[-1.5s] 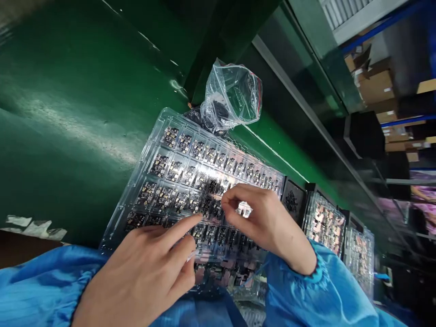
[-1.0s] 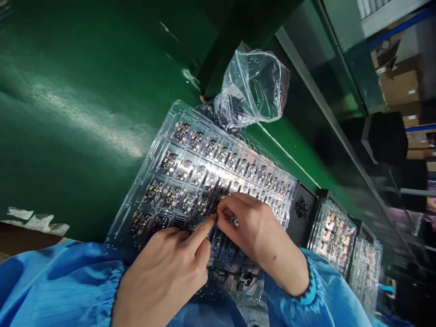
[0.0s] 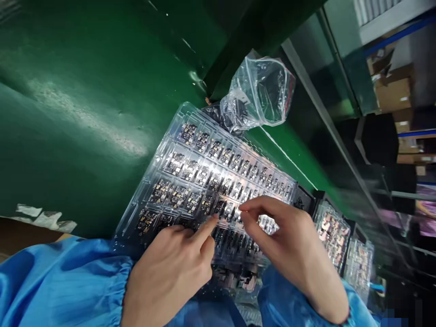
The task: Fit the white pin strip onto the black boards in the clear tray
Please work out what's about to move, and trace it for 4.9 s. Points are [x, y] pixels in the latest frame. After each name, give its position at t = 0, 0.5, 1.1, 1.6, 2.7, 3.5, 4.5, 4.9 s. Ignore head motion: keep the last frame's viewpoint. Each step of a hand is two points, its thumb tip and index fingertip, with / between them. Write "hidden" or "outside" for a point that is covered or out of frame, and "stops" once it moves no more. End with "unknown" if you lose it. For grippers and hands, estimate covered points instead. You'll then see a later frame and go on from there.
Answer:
white sheet with a strip of black dots: hidden [217, 300] outside outside [222, 261] hidden hidden hidden
left hand: [198, 248]/[203, 251] [224, 294]/[230, 293] [243, 317]/[242, 311] [244, 320]/outside [224, 254]/[217, 266] [217, 225]/[217, 236] [218, 225]/[220, 231] [219, 224]/[220, 231]
right hand: [243, 215]/[241, 215] [252, 313]/[247, 294] outside outside [255, 212]/[250, 214] [234, 186]/[231, 189] stops

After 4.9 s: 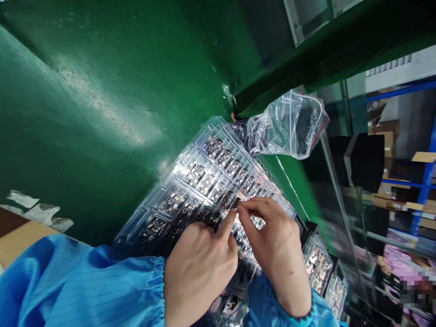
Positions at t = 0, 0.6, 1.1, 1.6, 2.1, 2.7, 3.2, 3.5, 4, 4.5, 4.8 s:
white sheet with a strip of black dots: hidden hidden hidden hidden hidden [231, 273] outside outside [229, 314] [221, 270] [217, 251]
left hand: [223, 246]/[221, 252] [224, 246]/[221, 253] [229, 247]/[223, 249] [227, 244]/[226, 246] [218, 244]/[219, 251] [245, 274]/[242, 277] outside outside [245, 309]/[243, 313] [210, 241]/[203, 253] [209, 246]/[205, 256]
right hand: [245, 206]/[241, 207] [247, 210]/[243, 211] [240, 211]/[238, 208] [240, 211]/[238, 210] [244, 207]/[243, 209] [280, 292]/[270, 281] outside outside outside [240, 204]/[236, 208] [243, 206]/[239, 210]

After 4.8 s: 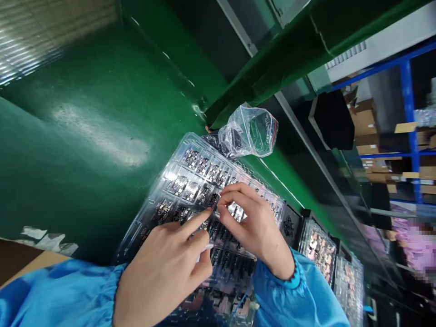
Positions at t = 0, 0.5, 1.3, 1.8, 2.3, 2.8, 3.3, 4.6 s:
white sheet with a strip of black dots: [207, 248] hidden hidden [182, 262] [180, 316] [178, 314] hidden hidden
left hand: [199, 245]/[198, 255] [195, 237]/[194, 246] [191, 234]/[195, 239] [193, 257]/[197, 256] [195, 298]/[204, 299] [191, 300]/[192, 311] [181, 233]/[175, 241] [174, 232]/[179, 236]
right hand: [224, 204]/[221, 208] [210, 195]/[208, 198] [213, 195]/[211, 197] [240, 255]/[229, 249] [220, 312]/[206, 302] [212, 313]/[206, 310] [202, 192]/[199, 194] [204, 194]/[200, 194]

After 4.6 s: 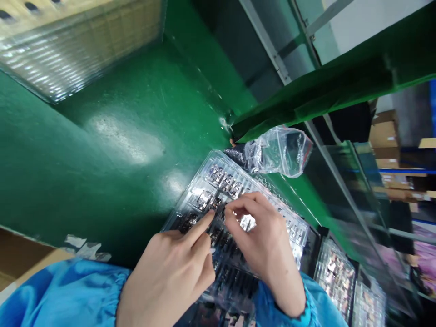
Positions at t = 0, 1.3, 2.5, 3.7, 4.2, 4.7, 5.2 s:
white sheet with a strip of black dots: hidden outside hidden hidden hidden [196, 323] outside
left hand: [200, 250]/[204, 254] [218, 321]/outside [179, 241]/[188, 242] unknown
right hand: [230, 212]/[226, 213] outside [207, 196]/[204, 199] outside outside unknown

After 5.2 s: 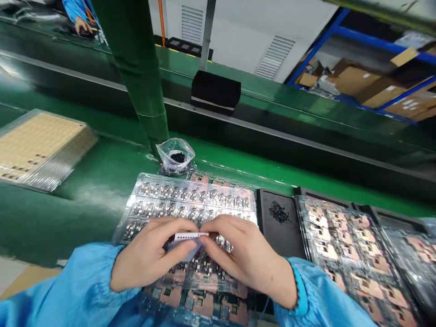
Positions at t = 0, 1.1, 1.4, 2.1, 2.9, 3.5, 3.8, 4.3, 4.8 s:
white sheet with a strip of black dots: [185, 243] [181, 256] hidden hidden hidden hidden [173, 218] [172, 227] [170, 231]
left hand: [191, 239]/[197, 236] [191, 240]/[191, 250] [179, 217]/[178, 221] [177, 218]/[179, 221] [178, 214]/[183, 220] [179, 214]/[180, 219] [184, 210]/[184, 219] [182, 216]/[183, 224] [180, 218]/[180, 227]
right hand: [205, 242]/[200, 236] [208, 233]/[205, 238] [203, 197]/[201, 201] [188, 189]/[186, 191] [193, 191]/[190, 192] [193, 199]/[187, 195] [189, 209]/[183, 205] [188, 215]/[184, 215] [191, 215]/[186, 221]

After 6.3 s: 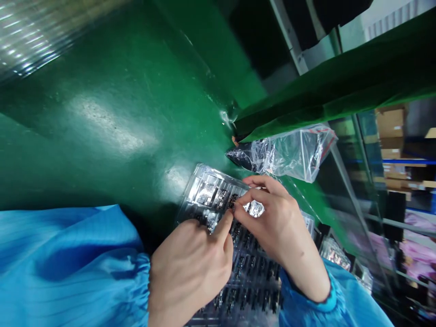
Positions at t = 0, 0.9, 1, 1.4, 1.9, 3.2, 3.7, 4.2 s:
left hand: [217, 243]/[216, 240] [218, 246]/[217, 238] [218, 246]/[217, 238] [214, 246]/[224, 231] [201, 249]/[228, 234] unknown
right hand: [239, 201]/[238, 206] [239, 201]/[239, 203] [239, 201]/[238, 204] [248, 215]/[241, 208] [245, 215]/[235, 207] [245, 217]/[237, 207] [247, 218]/[238, 207] [255, 219]/[247, 211]

